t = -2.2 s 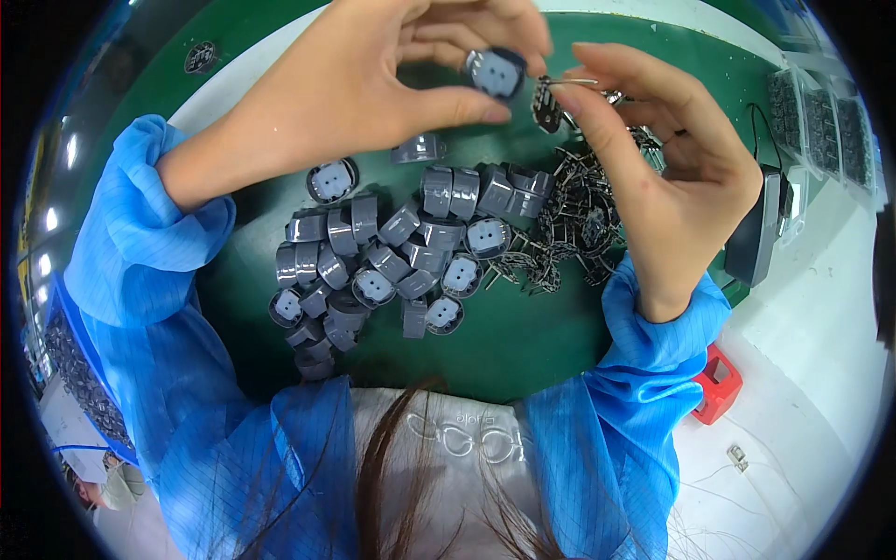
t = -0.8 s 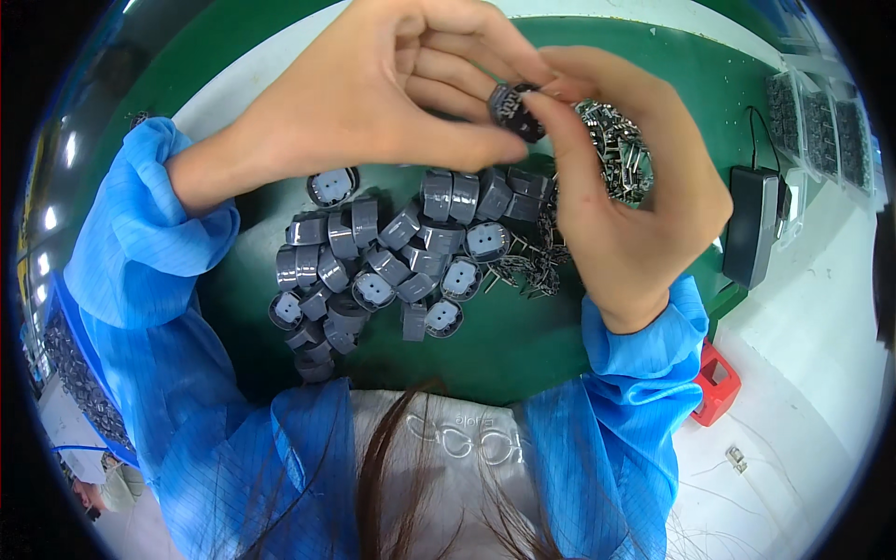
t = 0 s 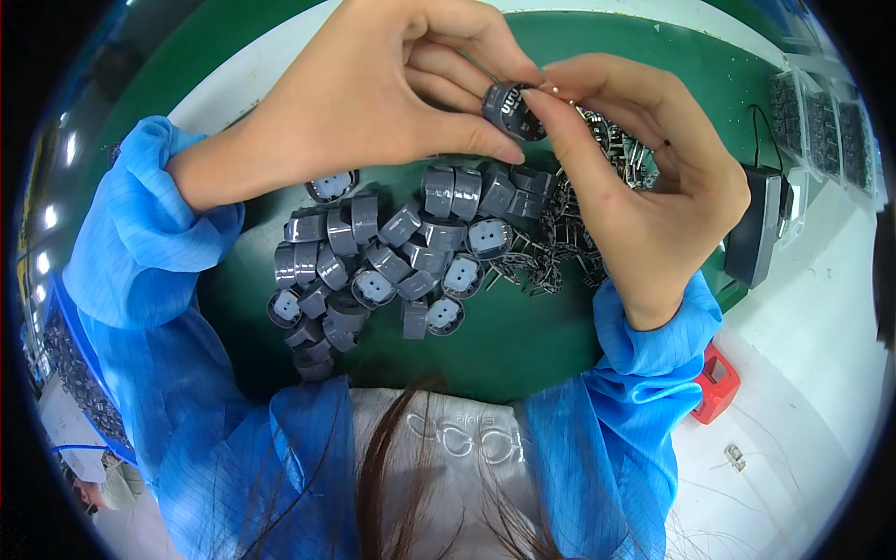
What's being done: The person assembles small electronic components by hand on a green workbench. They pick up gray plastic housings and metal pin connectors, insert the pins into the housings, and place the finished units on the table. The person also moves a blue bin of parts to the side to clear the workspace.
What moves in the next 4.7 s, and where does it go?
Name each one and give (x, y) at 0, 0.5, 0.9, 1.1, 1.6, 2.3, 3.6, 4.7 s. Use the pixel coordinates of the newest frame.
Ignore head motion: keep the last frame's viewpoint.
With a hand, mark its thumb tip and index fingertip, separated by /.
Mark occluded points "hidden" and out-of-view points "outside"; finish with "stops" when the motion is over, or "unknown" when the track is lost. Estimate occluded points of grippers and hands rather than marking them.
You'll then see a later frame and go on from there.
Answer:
gray plastic housing: (510, 109) (512, 126) (509, 123) (516, 101) (511, 96) hidden (276, 3) (276, 3)
metal pin connector: (522, 112) (527, 133) (517, 126) (522, 104) (528, 122) hidden outside outside
gray plastic housing: (425, 145) (425, 145) (425, 145) (425, 145) (425, 145) (425, 145) (438, 77) (498, 80)
metal pin connector: hidden hidden hidden hidden hidden hidden (550, 101) (613, 93)
left hand: (479, 142)/(505, 85) (479, 155)/(505, 99) (473, 157)/(499, 103) (472, 139)/(510, 97) (470, 129)/(509, 84) outside (494, 142)/(494, 109) (488, 123)/(523, 74)
right hand: (555, 102)/(569, 66) (558, 112)/(565, 84) (549, 105)/(566, 83) (547, 95)/(559, 78) (527, 114)/(507, 49) (572, 126)/(589, 92) (569, 106)/(561, 59) (621, 96)/(639, 49)

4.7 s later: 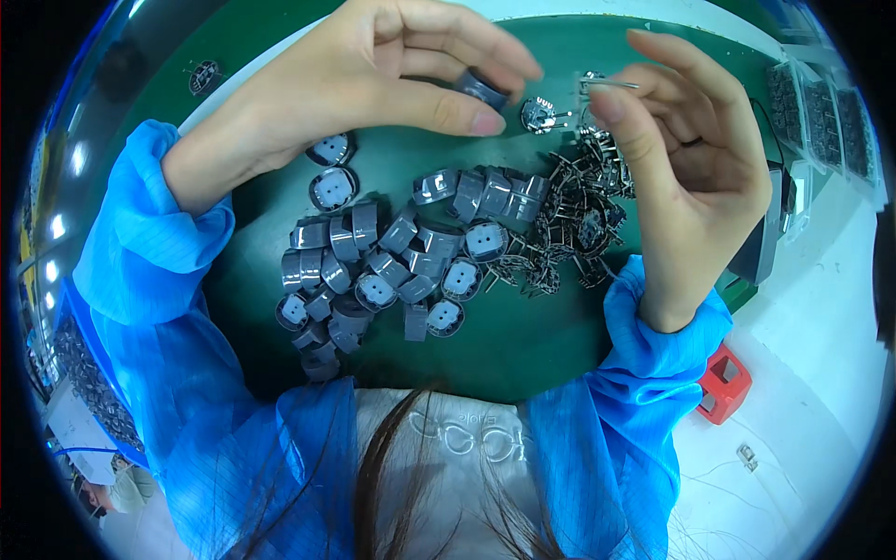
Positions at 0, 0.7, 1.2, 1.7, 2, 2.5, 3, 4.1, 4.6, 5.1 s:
gray plastic housing: (483, 90) (508, 131) (497, 132) (467, 115) (498, 115) (483, 59) hidden hidden (224, 34) (224, 34)
metal pin connector: (594, 95) (518, 137) (501, 136) (466, 117) (501, 121) (485, 65) hidden hidden (224, 31) (224, 31)
gray plastic housing: (435, 186) (435, 186) (435, 186) (435, 186) (435, 186) (435, 186) (435, 186) (491, 132) (509, 113) (493, 115)
metal pin connector: (540, 115) (540, 115) (540, 115) (540, 115) (540, 115) (540, 115) (558, 125) (487, 189) (528, 143) (554, 136)
left hand: (476, 131)/(509, 82) (467, 162)/(500, 89) (461, 163)/(487, 104) (472, 145)/(488, 97) (459, 128)/(476, 91) (445, 48)/(470, 3) outside (449, 161)/(430, 133) (466, 169)/(501, 86) (484, 168)/(537, 80)
right hand: (602, 97)/(616, 49) (560, 112)/(557, 90) (541, 121)/(543, 101) (515, 131)/(514, 81) (518, 137)/(503, 61) (546, 88)/(561, 10) (555, 121)/(562, 88) (516, 156)/(518, 126) (554, 119)/(553, 99) (569, 127)/(573, 92)

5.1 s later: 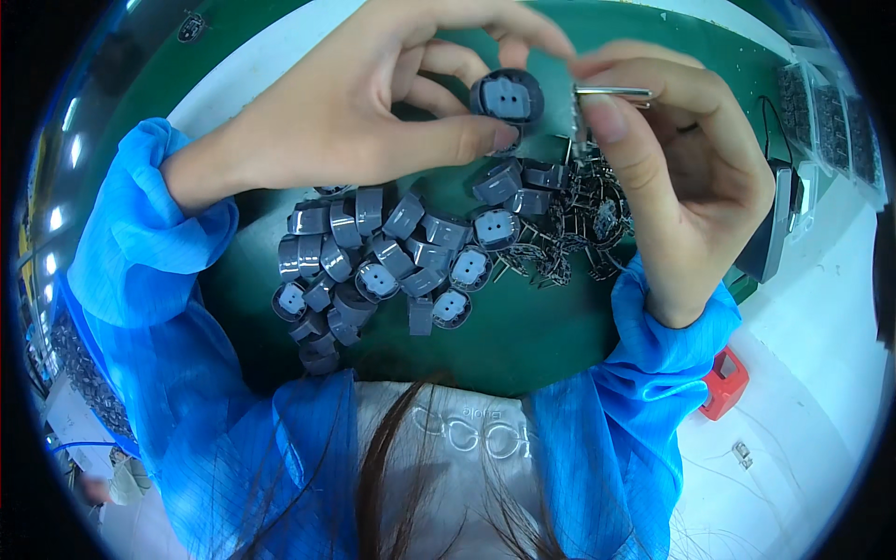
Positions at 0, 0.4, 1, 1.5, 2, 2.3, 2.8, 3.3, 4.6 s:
gray plastic housing: (507, 97) (537, 54) (541, 40) (505, 67) (524, 102) (527, 114) (513, 119) (513, 102) outside
metal pin connector: (582, 118) (527, 126) (539, 134) (587, 116) (542, 113) (537, 115) (525, 122) (523, 106) outside
left hand: (497, 152)/(555, 61) (467, 100)/(505, 77) (462, 105)/(498, 58) (475, 145)/(521, 48) (476, 126)/(531, 69) (464, 155)/(511, 78) (471, 160)/(502, 94) (476, 130)/(514, 81) (455, 117)/(530, 106)
right hand: (591, 112)/(595, 75) (547, 111)/(548, 89) (559, 107)/(556, 79) (586, 91)/(554, 80) (574, 98)/(582, 74) (571, 112)/(577, 92) (560, 121)/(567, 97) (544, 114)/(557, 89) (647, 31)/(643, 29)

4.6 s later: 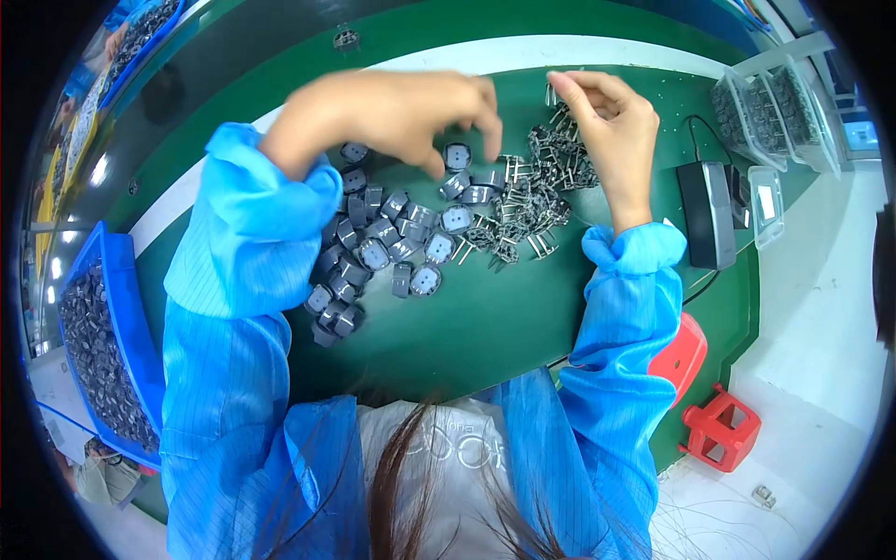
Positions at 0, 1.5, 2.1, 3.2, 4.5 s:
gray plastic housing: (456, 155) (514, 94) (523, 101) hidden (295, 61)
metal pin connector: (554, 90) (516, 94) (523, 97) hidden (294, 56)
gray plastic housing: (489, 178) (489, 178) (489, 178) (489, 178) (514, 103)
metal pin connector: hidden hidden hidden (522, 139) (540, 96)
left hand: (435, 155)/(484, 145) (509, 113)/(510, 81) (511, 103)/(514, 87) (405, 41)/(411, 8) (525, 135)/(524, 91)
right hand: (558, 81)/(559, 81) (533, 84)/(540, 79) (534, 92)/(543, 87) (530, 138)/(545, 121) (547, 86)/(544, 70)

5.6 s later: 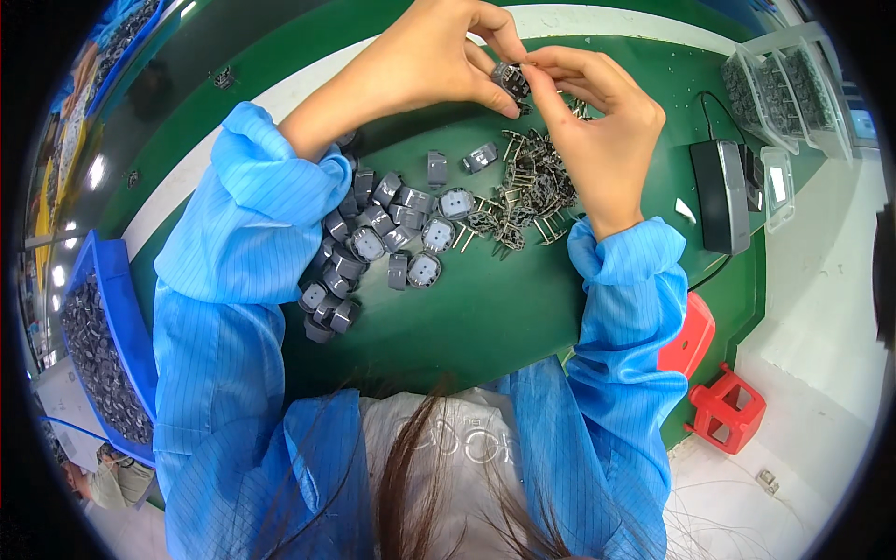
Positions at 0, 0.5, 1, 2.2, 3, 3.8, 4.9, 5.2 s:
gray plastic housing: (508, 78) (512, 72) (525, 56) (139, 186) stops
metal pin connector: (518, 81) (516, 70) (526, 65) (138, 184) stops
gray plastic housing: (479, 157) (479, 157) (479, 157) (471, 107) (509, 83) (513, 82) (449, 14) (347, 18)
metal pin connector: hidden (516, 105) (516, 105) (503, 98) (516, 82) (521, 83) (451, 16) (347, 15)
left hand: (502, 101)/(506, 67) (502, 63)/(509, 53) (511, 63)/(521, 38) (456, 127)/(458, 99) (496, 107)/(512, 74) (500, 102)/(515, 75) (429, 17)/(434, 8) (362, 2)/outside
right hand: (533, 69)/(534, 53) (526, 61)/(530, 28) (527, 66)/(524, 37) (514, 82)/(518, 72) (530, 68)/(528, 47) (532, 69)/(533, 55) (587, 58)/(592, 41) (569, 77)/(580, 64)

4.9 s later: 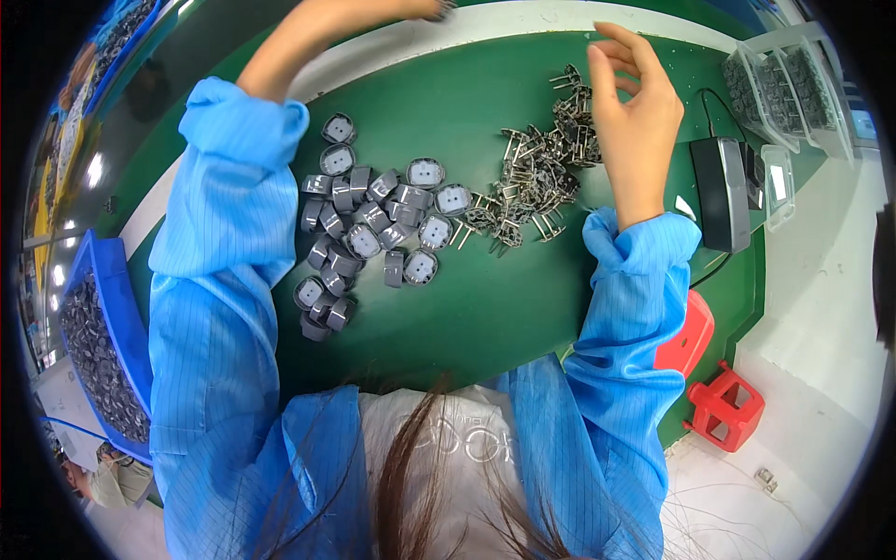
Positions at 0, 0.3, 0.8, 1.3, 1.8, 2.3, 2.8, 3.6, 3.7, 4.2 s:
gray plastic housing: (442, 10) (340, 15) (321, 25) stops
metal pin connector: (445, 11) (340, 12) (321, 21) stops
gray plastic housing: (452, 199) (452, 199) (455, 187) (493, 52) (512, 72) (506, 76) (511, 64) (333, 13) stops
metal pin connector: hidden (555, 71) (588, 54) (529, 68) (520, 72) (515, 77) (522, 80) (343, 7) stops
gray plastic housing: (435, 231) (435, 231) (440, 229) (482, 136) (482, 136) (482, 136) (482, 136) (482, 136) (482, 136) (476, 100)
metal pin connector: hidden hidden hidden hidden hidden hidden hidden (550, 102) (560, 78) (516, 78)
left hand: (423, 13)/(428, 3) outside (441, 207)/(463, 174) (504, 55)/(514, 41) (513, 95)/(523, 59) (503, 82)/(506, 64) (510, 78)/(530, 54) (468, 105)/(489, 71) (478, 152)/(504, 119) (474, 111)/(497, 62)
right hand: (583, 52)/(588, 36) (565, 72)/(577, 59) (585, 56)/(573, 33) (530, 55)/(530, 41) (532, 61)/(538, 52) (527, 68)/(536, 51) (518, 76)/(511, 39) (543, 80)/(540, 56) (562, 64)/(555, 43) (519, 87)/(515, 59)

